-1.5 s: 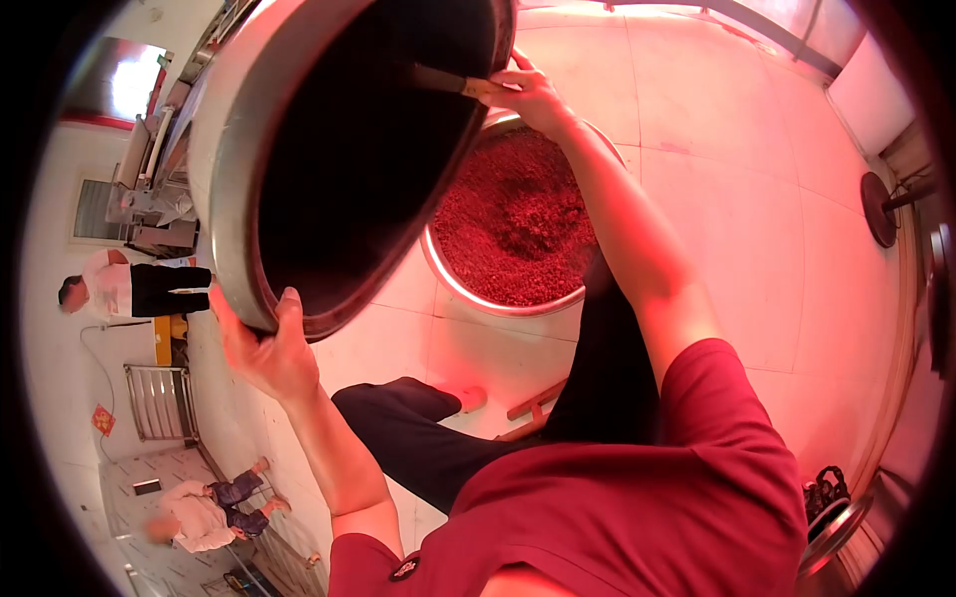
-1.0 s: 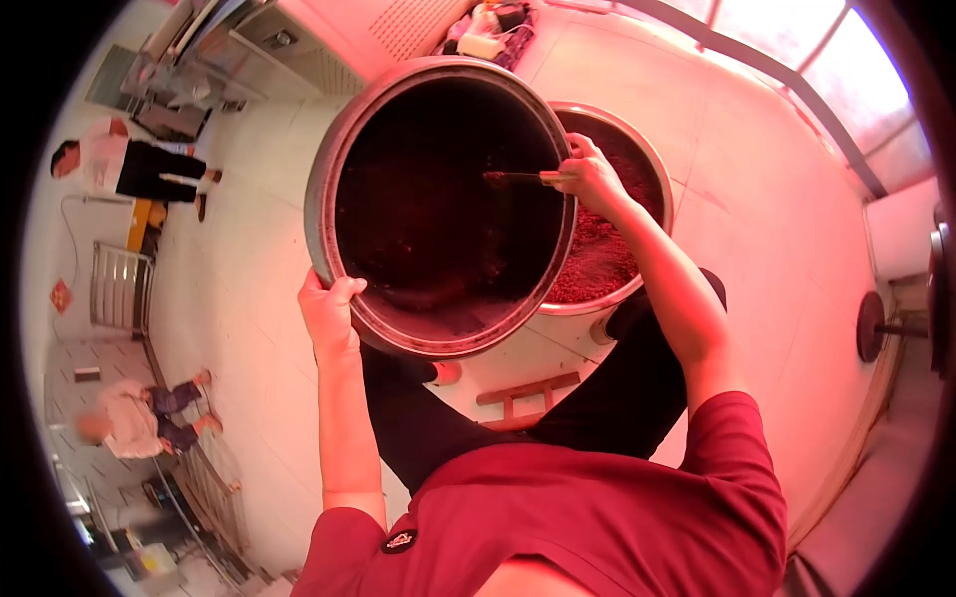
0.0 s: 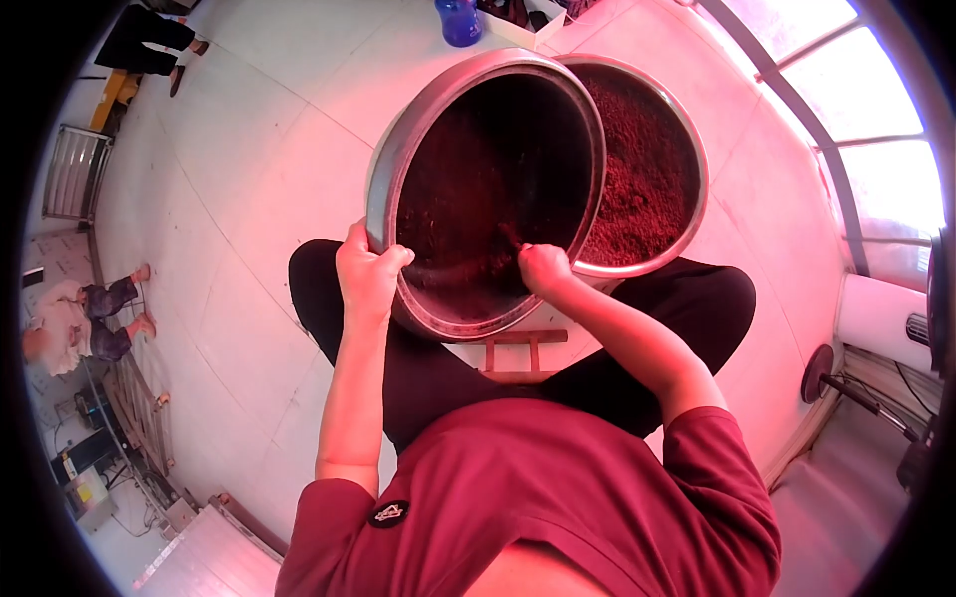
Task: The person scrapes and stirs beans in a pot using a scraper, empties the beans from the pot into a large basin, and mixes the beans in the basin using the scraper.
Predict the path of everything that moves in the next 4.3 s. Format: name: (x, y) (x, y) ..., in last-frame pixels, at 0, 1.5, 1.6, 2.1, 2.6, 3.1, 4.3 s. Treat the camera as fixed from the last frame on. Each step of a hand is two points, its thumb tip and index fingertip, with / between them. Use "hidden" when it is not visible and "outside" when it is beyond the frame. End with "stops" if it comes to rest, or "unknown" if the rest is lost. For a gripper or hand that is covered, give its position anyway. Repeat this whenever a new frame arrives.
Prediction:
large metal pot with dark interior: (490, 194) (433, 174) (430, 176) (434, 179) (436, 175) (440, 173) (458, 169)
wooden-handled metal scraper: (518, 243) (610, 273) (611, 278) (635, 266) (631, 295) (620, 276) (450, 225)
left hand: (402, 252)/(392, 222) (348, 229)/(341, 210) (347, 229)/(341, 210) (349, 231)/(345, 210) (347, 228)/(342, 206) (352, 228)/(348, 206) (365, 216)/(357, 197)
right hand: (530, 262)/(532, 261) (611, 283)/(614, 266) (613, 294)/(615, 271) (636, 272)/(634, 281) (640, 299)/(635, 311) (624, 274)/(632, 290) (452, 222)/(476, 252)

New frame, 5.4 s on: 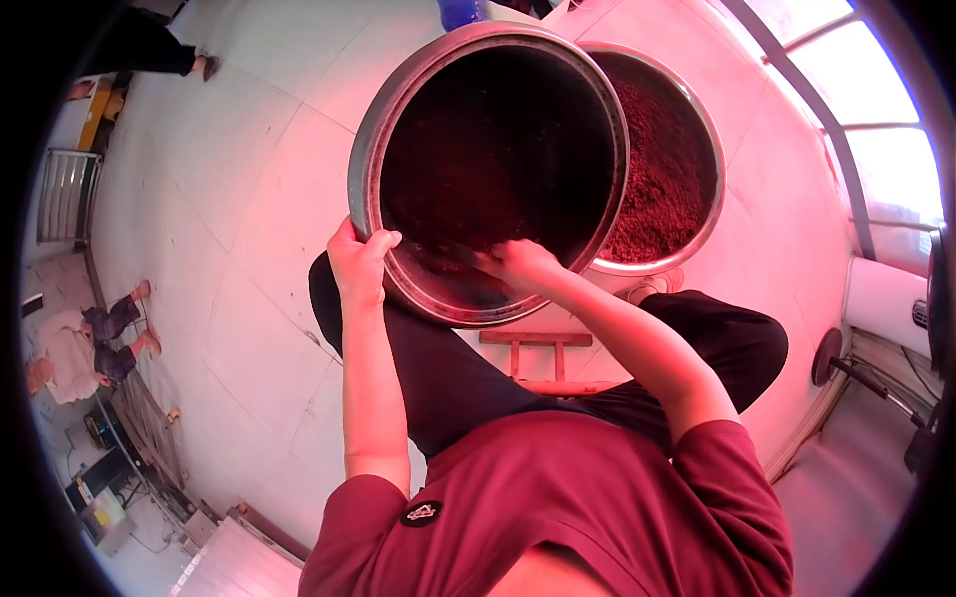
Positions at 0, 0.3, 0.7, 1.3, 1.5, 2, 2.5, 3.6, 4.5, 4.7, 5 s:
large metal pot with dark interior: (490, 173) (494, 174) (492, 173) (496, 171) (486, 172) (488, 170) (489, 170) (653, 105) (783, 156) (793, 141) (777, 111)
wooden-handled metal scraper: (481, 261) (475, 211) (508, 176) (520, 116) (532, 221) (561, 206) (560, 205) (584, 200) (664, 176) (723, 163) hidden
left hand: (392, 231)/(385, 219) (393, 233)/(388, 215) (392, 234)/(385, 218) (394, 236)/(387, 216) (392, 234)/(383, 217) (395, 234)/(384, 220) (397, 236)/(389, 213) (523, 195)/(504, 174) (692, 222)/(699, 195) (702, 205)/(716, 177) (757, 261)/(783, 266)
right hand: (483, 254)/(507, 267) (491, 230)/(504, 241) (521, 185)/(536, 216) (532, 117)/(527, 137) (543, 206)/(546, 228) (573, 199)/(565, 203) (571, 201)/(564, 197) (583, 209)/(593, 220) (677, 191)/(680, 181) (723, 177)/(729, 177) (777, 148)/(770, 145)

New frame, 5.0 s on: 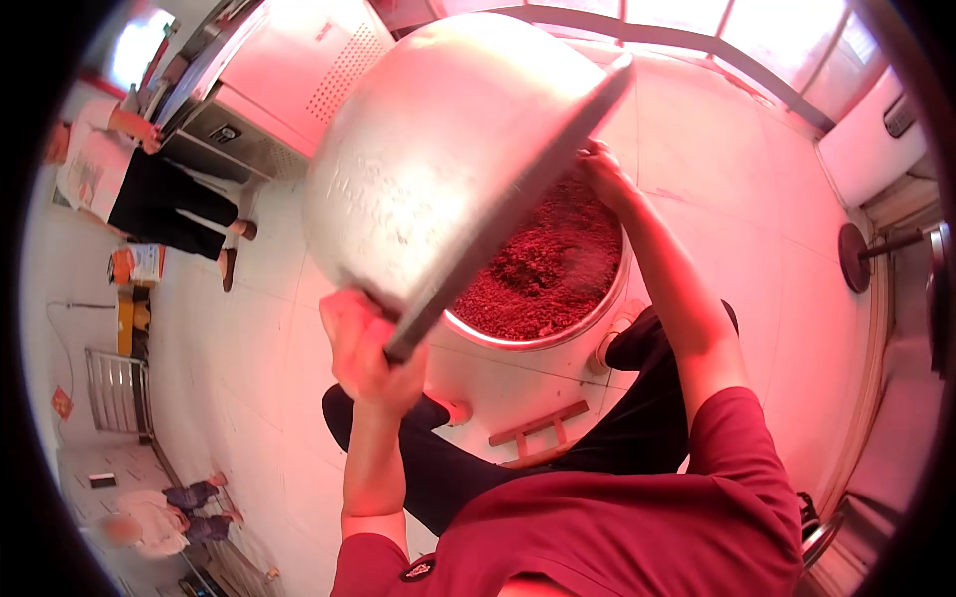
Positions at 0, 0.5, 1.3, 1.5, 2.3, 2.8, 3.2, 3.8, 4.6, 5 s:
large metal pot with dark interior: (456, 167) (466, 136) (404, 202) (390, 216) (393, 233) (399, 234) (399, 236) (399, 239) (403, 245) (408, 231)
wooden-handled metal scraper: hidden hidden (521, 184) (517, 196) (494, 266) (475, 287) (491, 265) (473, 288) (506, 254) (498, 303)
left hand: (407, 326)/(396, 324) (440, 294)/(439, 301) (336, 326)/(303, 294) (340, 336)/(306, 308) (347, 360)/(319, 339) (355, 359)/(328, 341) (353, 356)/(325, 338) (355, 359)/(327, 342) (357, 356)/(331, 340) (360, 327)/(338, 314)
right hand: (560, 156)/(559, 158) (553, 112)/(552, 107) (534, 185)/(539, 173) (529, 211)/(535, 202) (506, 283)/(511, 273) (489, 294)/(499, 289) (502, 276)/(512, 269) (484, 298)/(494, 294) (519, 270)/(515, 257) (524, 307)/(531, 311)

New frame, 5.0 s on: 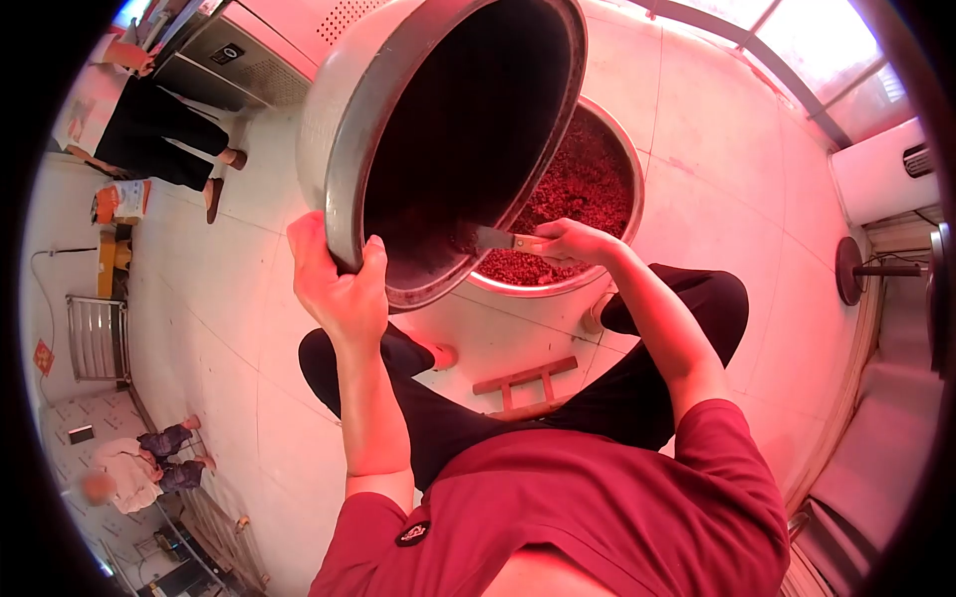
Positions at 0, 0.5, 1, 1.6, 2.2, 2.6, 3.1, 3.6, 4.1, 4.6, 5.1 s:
large metal pot with dark interior: (445, 137) (420, 123) (434, 133) (434, 137) (439, 134) (435, 140) (376, 197) (329, 244) stops
wooden-handled metal scraper: (511, 240) (571, 188) (501, 189) (496, 206) (472, 240) (427, 262) (577, 248) (579, 287) (566, 284) (600, 292) (567, 271)
left hand: (371, 242)/(348, 224) (369, 199)/(353, 183) (376, 207)/(358, 188) (371, 218)/(352, 198) (378, 218)/(357, 197) (376, 224)/(355, 204) (328, 265)/(311, 251) (309, 298)/(293, 287) stops
right hand: (539, 248)/(545, 253) (579, 208)/(588, 213) (509, 199)/(519, 195) (501, 221)/(513, 221) (475, 253)/(485, 251) (445, 273)/(448, 283) (581, 267)/(582, 264) (593, 305)/(589, 293) (579, 283)/(574, 291) (618, 288)/(619, 297) (567, 290)/(581, 288)

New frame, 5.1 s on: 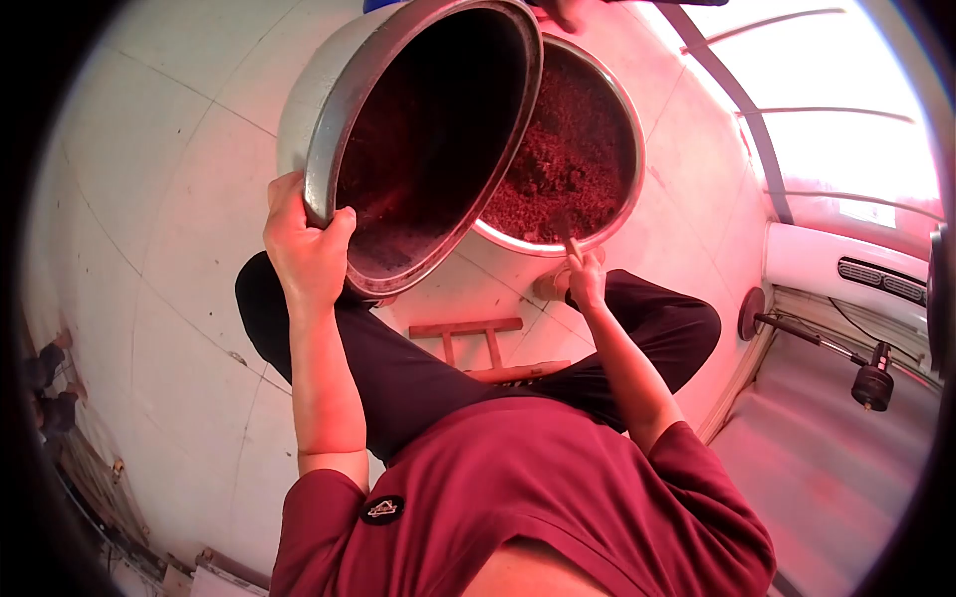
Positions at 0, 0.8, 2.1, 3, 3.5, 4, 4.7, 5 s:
large metal pot with dark interior: (414, 140) (386, 141) (434, 199) (402, 199) (377, 193) stops
wooden-handled metal scraper: (571, 243) (595, 180) (410, 268) (438, 205) (509, 149) (514, 106) (527, 118) (516, 114)
left hand: (342, 209)/(324, 176) (280, 236)/(263, 201) (293, 305)/(276, 259) (291, 300)/(271, 265) (268, 312)/(243, 273) (284, 307)/(260, 273) (289, 304)/(265, 259) (295, 303)/(271, 259)
right hand: (568, 262)/(577, 263) (606, 212)/(599, 223) (446, 290)/(424, 268) (464, 230)/(458, 205) (542, 167)/(541, 169) (534, 126)/(537, 105) (535, 125)/(554, 130) (521, 117)/(541, 119)

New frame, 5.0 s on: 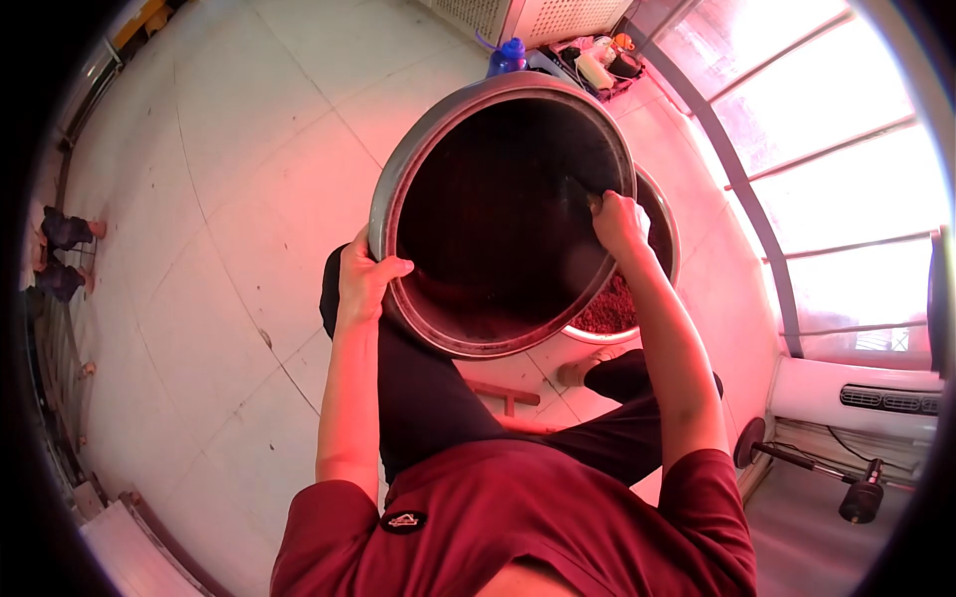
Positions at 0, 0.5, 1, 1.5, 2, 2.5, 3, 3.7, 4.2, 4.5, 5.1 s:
large metal pot with dark interior: (503, 213) (499, 216) (497, 213) (500, 214) (487, 201) (523, 204) (532, 205) (525, 198) (522, 204) stops
wooden-handled metal scraper: (592, 200) (595, 205) (559, 238) (573, 236) (627, 314) (608, 353) (639, 344) (544, 290) (525, 306) (530, 301) (529, 267)
left hand: (407, 264)/(401, 226) (407, 265)/(400, 228) (409, 263)/(402, 228) (405, 264)/(400, 226) (408, 253)/(398, 220) (448, 236)/(440, 204) (459, 235)/(453, 201) (459, 243)/(452, 217) stops
right hand: (595, 203)/(607, 209) (596, 207)/(609, 210) (562, 247)/(569, 251) (581, 250)/(591, 249) (628, 324)/(632, 313) (611, 374)/(615, 358) (642, 343)/(641, 359) (544, 297)/(555, 301) (532, 312)/(540, 318) (536, 310)/(543, 316) (530, 277)/(532, 269)

